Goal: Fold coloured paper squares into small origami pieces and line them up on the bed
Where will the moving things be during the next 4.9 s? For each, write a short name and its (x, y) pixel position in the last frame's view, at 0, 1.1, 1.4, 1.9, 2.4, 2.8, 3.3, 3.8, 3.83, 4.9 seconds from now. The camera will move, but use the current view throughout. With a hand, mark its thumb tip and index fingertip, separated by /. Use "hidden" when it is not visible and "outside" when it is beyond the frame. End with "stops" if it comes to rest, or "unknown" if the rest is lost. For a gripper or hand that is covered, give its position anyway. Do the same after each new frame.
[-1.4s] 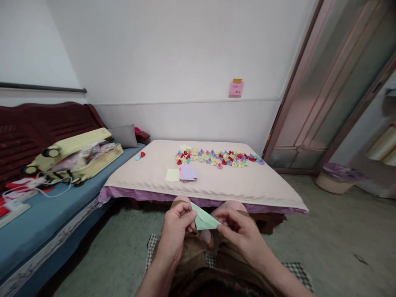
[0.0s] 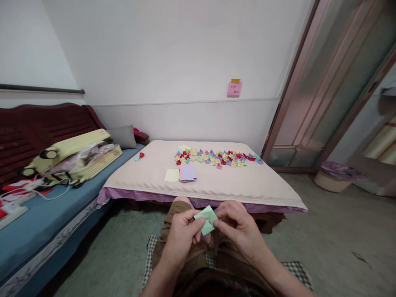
light green origami paper: (207, 219) (208, 216) (209, 215) (207, 218) (208, 211) (203, 210) (207, 219) (209, 221) stops
left hand: (206, 217)/(210, 218) (200, 221)/(205, 222) (204, 224)/(202, 224) (204, 217)/(198, 204) (202, 224)/(209, 219) (202, 213)/(203, 213) (202, 211)/(204, 212) (205, 220)/(206, 215) (206, 220)/(206, 215) (204, 225)/(201, 228)
right hand: (215, 219)/(216, 223) (217, 226)/(211, 227) (219, 227)/(216, 231) (214, 221)/(222, 226) (211, 219)/(218, 225) (213, 212)/(211, 208) (212, 218)/(213, 217) (212, 219)/(211, 218) (212, 219)/(211, 218) (222, 231)/(216, 240)

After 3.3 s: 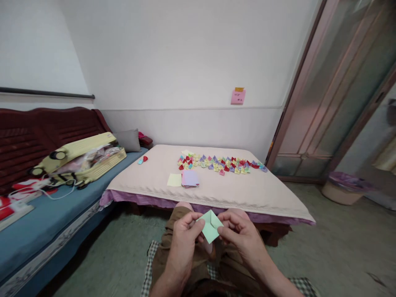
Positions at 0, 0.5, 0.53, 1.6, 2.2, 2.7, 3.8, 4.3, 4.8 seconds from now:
left hand: (206, 218)/(208, 219) (209, 227)/(209, 222) (209, 227)/(210, 222) (208, 232)/(205, 235) (212, 233)/(212, 230) (212, 232)/(214, 236) (211, 231)/(218, 237) (211, 232)/(219, 238) (212, 231)/(213, 240)
right hand: (216, 225)/(216, 224) (216, 226)/(215, 226) (216, 226)/(215, 226) (227, 239)/(220, 248) (227, 235)/(223, 240) (225, 236)/(221, 245) (229, 237)/(225, 238) (228, 236)/(226, 235) (229, 239)/(218, 230)

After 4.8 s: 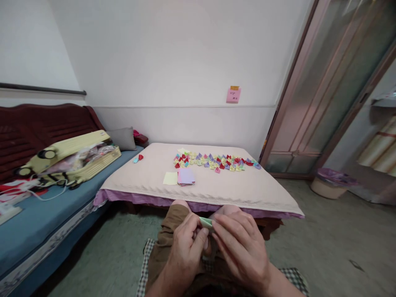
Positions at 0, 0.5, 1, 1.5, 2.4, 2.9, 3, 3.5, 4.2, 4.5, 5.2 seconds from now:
light green origami paper: (206, 223) (214, 228) (210, 226) (209, 222) (202, 218) (204, 216) (204, 216) (205, 215) (207, 226) stops
left hand: (206, 227)/(207, 235) (206, 221)/(208, 237) (205, 221)/(204, 224) (209, 234)/(211, 225) (193, 216)/(197, 219) (199, 220)/(202, 226) (199, 219)/(202, 226) (202, 223)/(208, 223) (201, 226)/(197, 215) stops
right hand: (223, 234)/(212, 225) (217, 222)/(219, 231) (214, 222)/(218, 232) (212, 219)/(209, 217) (204, 227)/(204, 226) (204, 218)/(204, 222) (204, 219)/(204, 222) (206, 220)/(202, 220) (208, 226)/(208, 230) (207, 227)/(212, 232) (208, 225)/(213, 232)

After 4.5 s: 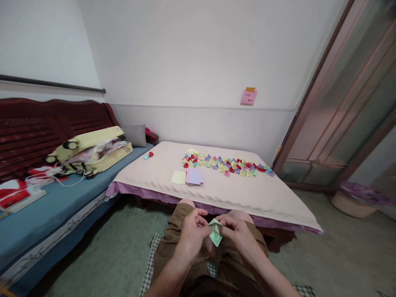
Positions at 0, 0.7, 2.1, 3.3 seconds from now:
light green origami paper: (215, 232) (215, 231) (211, 222) (235, 176)
left hand: (212, 228)/(208, 216) (210, 228)/(210, 215) (204, 222)/(202, 209) (192, 208)/(190, 205)
right hand: (218, 229)/(223, 235) (219, 228)/(224, 235) (219, 221)/(216, 225) (238, 176)/(239, 175)

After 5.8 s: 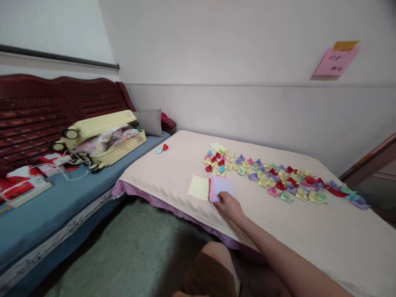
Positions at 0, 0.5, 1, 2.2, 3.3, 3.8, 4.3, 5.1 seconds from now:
right hand: (216, 201)/(218, 198) (217, 201)/(217, 196) (231, 189)/(231, 188) unknown

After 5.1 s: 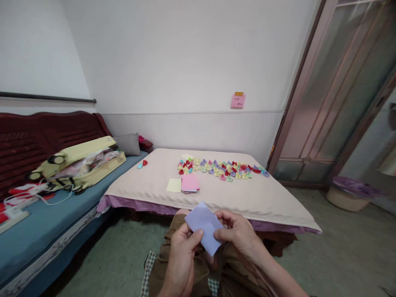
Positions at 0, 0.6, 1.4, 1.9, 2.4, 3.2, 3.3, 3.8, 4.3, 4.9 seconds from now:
lavender paper sheet: (205, 227) (204, 228) (207, 225) (207, 236) (200, 244) (206, 255) (204, 253) (201, 231) (205, 235) (210, 228)
left hand: (204, 227)/(205, 222) (202, 227)/(205, 223) (203, 233)/(191, 212) (199, 237)/(207, 237) (202, 242)/(201, 247) (201, 232)/(198, 221) (198, 228)/(193, 219) (204, 231)/(200, 223) (203, 230)/(200, 221) (202, 234)/(205, 227)
right hand: (217, 235)/(214, 225) (219, 233)/(226, 232) (225, 230)/(218, 235) (221, 244)/(212, 239) (220, 240)/(218, 248) (216, 243)/(221, 250) (216, 243)/(219, 250) (215, 228)/(219, 235) (217, 241)/(207, 229) (225, 238)/(215, 222)

